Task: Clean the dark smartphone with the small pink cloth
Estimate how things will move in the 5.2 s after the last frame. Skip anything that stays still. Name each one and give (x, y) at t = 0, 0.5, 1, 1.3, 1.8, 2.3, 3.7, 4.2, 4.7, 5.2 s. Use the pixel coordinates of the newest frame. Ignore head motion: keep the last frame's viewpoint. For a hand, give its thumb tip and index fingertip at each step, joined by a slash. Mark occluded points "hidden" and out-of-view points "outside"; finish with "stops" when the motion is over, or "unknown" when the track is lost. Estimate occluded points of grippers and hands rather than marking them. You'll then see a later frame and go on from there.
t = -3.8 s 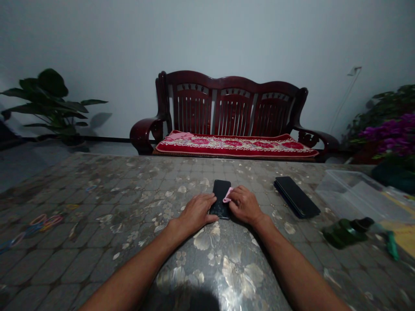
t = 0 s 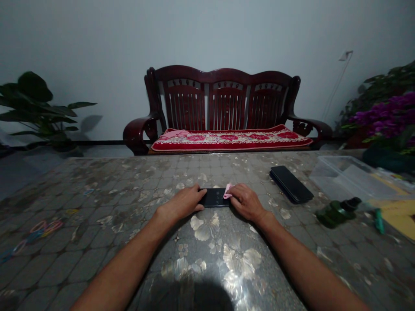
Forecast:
dark smartphone: (214, 198) (216, 196) (218, 188) (215, 183) (212, 182) (212, 182) (216, 179) (218, 180) (214, 176) hidden
small pink cloth: (228, 191) (228, 188) (230, 175) (230, 174) (213, 178) (212, 177) (236, 165) (233, 168) (228, 172) (225, 176)
left hand: (200, 207)/(206, 194) (201, 205)/(214, 192) (206, 193)/(210, 188) (205, 189)/(205, 191) (206, 189)/(205, 192) (202, 190)/(203, 192) (221, 180)/(217, 178) (224, 178)/(217, 175) (216, 169)/(215, 168) unknown
right hand: (232, 196)/(226, 197) (231, 192)/(225, 193) (230, 175)/(227, 179) (231, 181)/(224, 178) (218, 187)/(210, 183) (218, 186)/(209, 182) (238, 170)/(231, 165) (233, 170)/(228, 166) (231, 176)/(222, 171) (228, 180)/(220, 175)

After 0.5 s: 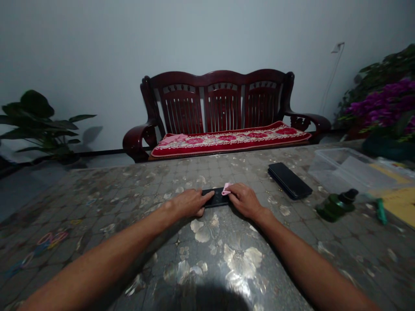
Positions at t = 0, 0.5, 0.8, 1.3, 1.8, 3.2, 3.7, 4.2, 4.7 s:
dark smartphone: (215, 198) (216, 190) (213, 185) (210, 184) (210, 184) (213, 181) (214, 181) (211, 178) hidden
small pink cloth: (226, 189) (227, 176) (226, 175) (209, 180) (209, 180) (232, 165) (229, 168) (224, 173) (221, 177)
left hand: (200, 208)/(212, 194) (204, 195)/(209, 190) (203, 192)/(204, 193) (204, 191)/(204, 194) (200, 193)/(202, 195) (217, 181)/(214, 179) (220, 179)/(214, 177) (212, 171)/(211, 170) unknown
right hand: (229, 193)/(223, 194) (227, 176)/(224, 180) (228, 181)/(221, 179) (216, 189)/(207, 185) (215, 188)/(207, 185) (234, 170)/(226, 166) (229, 171)/(224, 167) (227, 177)/(218, 172) (224, 181)/(216, 177)

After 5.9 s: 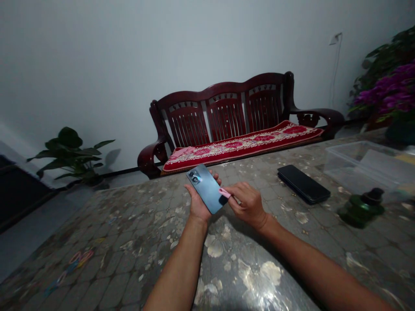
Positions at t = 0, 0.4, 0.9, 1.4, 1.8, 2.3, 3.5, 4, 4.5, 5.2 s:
dark smartphone: (207, 188) (211, 189) (220, 193) (224, 196) (225, 197) (226, 204) (216, 195) (209, 193) (210, 195) (211, 196)
small pink cloth: (224, 193) (214, 212) (217, 204) (219, 199) (219, 200) (232, 183) (230, 182) (222, 191) (218, 195) (219, 195)
left hand: (185, 181)/(209, 171) (192, 183)/(215, 174) (203, 183)/(227, 179) (208, 185)/(232, 181) (209, 186)/(232, 182) (213, 185)/(235, 191) (202, 182)/(221, 180) (195, 192)/(210, 183) (199, 195)/(212, 185) (200, 194)/(213, 185)
right hand: (229, 193)/(222, 191) (216, 212)/(214, 209) (221, 205)/(217, 201) (223, 200)/(219, 196) (223, 203)/(218, 200) (235, 183)/(232, 182) (234, 184)/(229, 183) (228, 192)/(222, 190) (221, 198)/(217, 195) (221, 200)/(217, 195)

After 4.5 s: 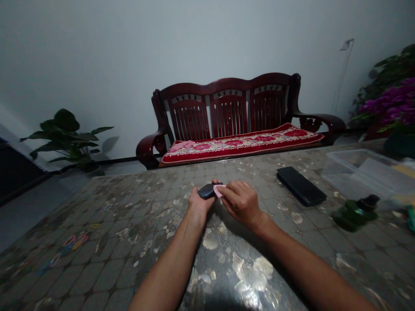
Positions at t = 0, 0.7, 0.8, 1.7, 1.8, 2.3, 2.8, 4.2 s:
dark smartphone: (209, 190) (210, 191) (210, 190) (209, 190) (209, 191) (210, 191) hidden (220, 208)
small pink cloth: (219, 190) (219, 190) (214, 195) (224, 186) (221, 187) (222, 188) (226, 186) (239, 174)
right hand: (221, 193)/(217, 190) (222, 195)/(217, 190) (217, 199)/(213, 195) (228, 189)/(222, 185) (226, 190)/(221, 187) (223, 193)/(219, 189) (231, 189)/(224, 184) (243, 175)/(237, 175)

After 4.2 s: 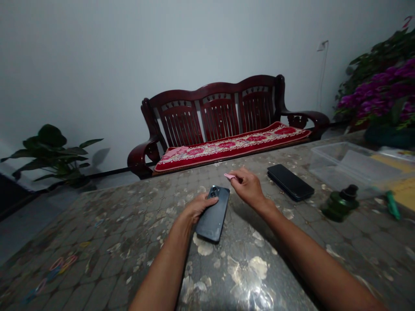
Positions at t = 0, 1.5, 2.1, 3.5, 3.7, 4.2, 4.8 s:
dark smartphone: (213, 213) (220, 224) stops
small pink cloth: (229, 176) (222, 200) (220, 209) (219, 204) (219, 200) (217, 212) (214, 214)
left hand: (220, 199)/(219, 198) (222, 256)/(222, 230) (224, 252)/(225, 236) (224, 254)/(223, 237) stops
right hand: (233, 177)/(227, 178) (228, 200)/(221, 200) (227, 212)/(217, 213) (222, 206)/(218, 207) (224, 203)/(221, 204) (223, 214)/(219, 215) (217, 213)/(214, 215)

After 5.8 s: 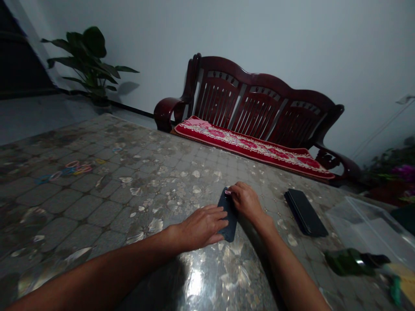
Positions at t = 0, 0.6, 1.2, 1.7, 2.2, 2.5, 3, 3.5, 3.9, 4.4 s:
small pink cloth: (228, 192) (228, 187) (225, 191) (233, 191) (231, 199) (226, 202) (234, 191) (228, 189) (232, 191) (237, 190)
right hand: (235, 193)/(229, 193) (229, 185)/(227, 188) (227, 191)/(223, 195) (237, 191)/(232, 193) (236, 203)/(230, 204) (231, 204)/(225, 204) (237, 192)/(233, 194) (229, 190)/(227, 190) (234, 191)/(232, 192) (242, 191)/(237, 192)

